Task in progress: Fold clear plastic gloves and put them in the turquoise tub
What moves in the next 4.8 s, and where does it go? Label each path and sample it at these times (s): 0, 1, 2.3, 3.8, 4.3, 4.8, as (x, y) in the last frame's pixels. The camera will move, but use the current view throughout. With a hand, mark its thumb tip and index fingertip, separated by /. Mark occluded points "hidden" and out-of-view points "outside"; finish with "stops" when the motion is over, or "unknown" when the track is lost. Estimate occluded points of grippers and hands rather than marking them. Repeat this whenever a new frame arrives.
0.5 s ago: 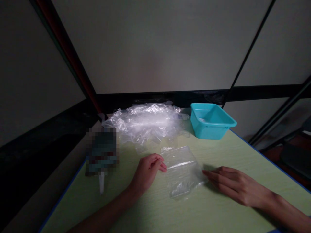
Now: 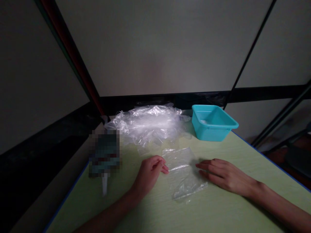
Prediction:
clear plastic glove: (184, 173) (182, 171) (179, 159) (180, 160) (173, 166) (171, 161)
left hand: (165, 161)/(166, 165) (161, 162)/(163, 165) (160, 159)/(158, 161) (167, 178)/(170, 164) (161, 170)/(169, 160) (181, 205)/(188, 172)
right hand: (208, 178)/(199, 175) (204, 170)/(195, 167) (193, 150)/(191, 143) (194, 148)/(190, 144) (199, 168)/(193, 171) (198, 174)/(190, 176)

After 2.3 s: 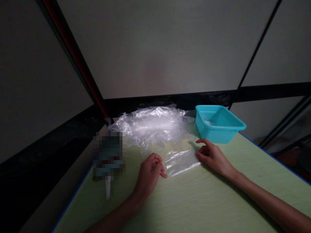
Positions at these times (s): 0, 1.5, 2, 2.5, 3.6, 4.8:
clear plastic glove: (183, 162) (184, 163) (177, 169) (174, 164) stops
left hand: (163, 162)/(162, 164) (171, 182)/(174, 167) (165, 173)/(172, 163) (186, 211)/(193, 176) (187, 213)/(194, 177) (190, 208)/(195, 174)
right hand: (198, 153)/(196, 145) (199, 150)/(194, 146) (204, 171)/(198, 175) (203, 178)/(195, 180) (195, 172)/(199, 176) (202, 175)/(196, 181)

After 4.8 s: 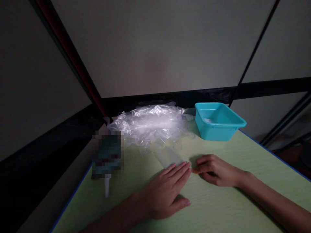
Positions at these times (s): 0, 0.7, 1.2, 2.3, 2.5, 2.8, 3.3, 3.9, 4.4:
clear plastic glove: (172, 160) (175, 165) (173, 162) (173, 162) (173, 162) (176, 163) (185, 169) (186, 165) (184, 160)
left hand: (188, 206)/(193, 172) (170, 165)/(170, 148) (180, 190)/(187, 184) (180, 192)/(184, 188) (180, 192)/(184, 188) (181, 194)/(186, 189) (176, 195)/(186, 172) (176, 177)/(182, 173) (177, 166)/(176, 169)
right hand: (201, 173)/(195, 178) (201, 172)/(195, 178) (201, 172)/(196, 178) (196, 172)/(197, 175) (195, 173)/(196, 175) (194, 172)/(195, 174) (206, 188)/(194, 188) (204, 180)/(200, 181) (193, 165)/(194, 161)

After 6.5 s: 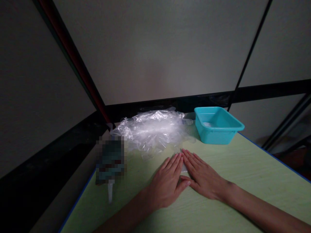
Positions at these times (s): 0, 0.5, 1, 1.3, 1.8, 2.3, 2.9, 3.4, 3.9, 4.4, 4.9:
clear plastic glove: (184, 165) (183, 166) (183, 165) (183, 164) (183, 165) (183, 163) (183, 161) (191, 165) (190, 165) (188, 163) (190, 156)
right hand: (181, 179)/(180, 156) (182, 179)/(180, 156) (182, 180)/(181, 156) (182, 179)/(181, 155) (181, 179)/(181, 156) (188, 181)/(184, 152) (191, 168)/(191, 170) (195, 155)/(198, 158) (192, 153)/(195, 155) (190, 162)/(192, 157) (193, 155)/(197, 152)

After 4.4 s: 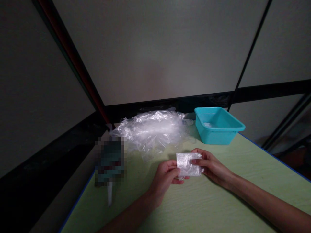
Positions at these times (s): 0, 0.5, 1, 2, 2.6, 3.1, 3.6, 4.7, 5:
clear plastic glove: (189, 164) (191, 157) (188, 171) (197, 182) (200, 187) (204, 172) (230, 114) (238, 118) (232, 133)
turquoise plastic tub: (218, 126) (218, 126) (218, 126) (218, 126) (218, 126) (218, 126) (218, 126) (234, 153) (235, 156)
left hand: (183, 170)/(185, 167) (180, 167)/(179, 163) (181, 170)/(183, 165) (190, 184)/(195, 164) (192, 188)/(196, 166) (190, 178)/(193, 168) (197, 130)/(194, 129) (204, 146)/(206, 138) (203, 151)/(204, 144)
right hand: (191, 162)/(193, 158) (194, 156)/(198, 153) (196, 177)/(183, 172) (194, 170)/(186, 153) (198, 180)/(190, 177) (201, 168)/(192, 161) (228, 119)/(220, 115) (228, 130)/(217, 133) (222, 139)/(211, 141)

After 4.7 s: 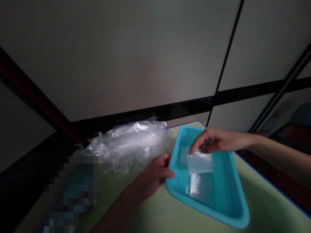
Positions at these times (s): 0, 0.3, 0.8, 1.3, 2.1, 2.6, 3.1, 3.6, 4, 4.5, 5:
clear plastic glove: (200, 162) (196, 173) (184, 173) (183, 174) (184, 186) (191, 144) stops
turquoise plastic tub: (208, 177) (208, 183) (199, 178) (198, 179) (204, 189) (201, 157) (199, 144) (198, 141) stops
left hand: (176, 176)/(181, 161) (174, 184)/(177, 170) (170, 187)/(170, 173) (169, 187)/(167, 175) (171, 194)/(168, 181) (178, 165)/(176, 159) (187, 150)/(182, 149) (191, 146)/(184, 147) (162, 185)/(159, 181) (150, 190)/(149, 185) (149, 187)/(149, 184)
right hand: (201, 153)/(190, 157) (196, 162)/(186, 165) (189, 170)/(183, 159) (189, 188)/(180, 172) (189, 170)/(178, 171) (197, 143)/(188, 137) (217, 139)/(211, 130) (215, 133)/(212, 124) (170, 148)/(168, 151) unknown

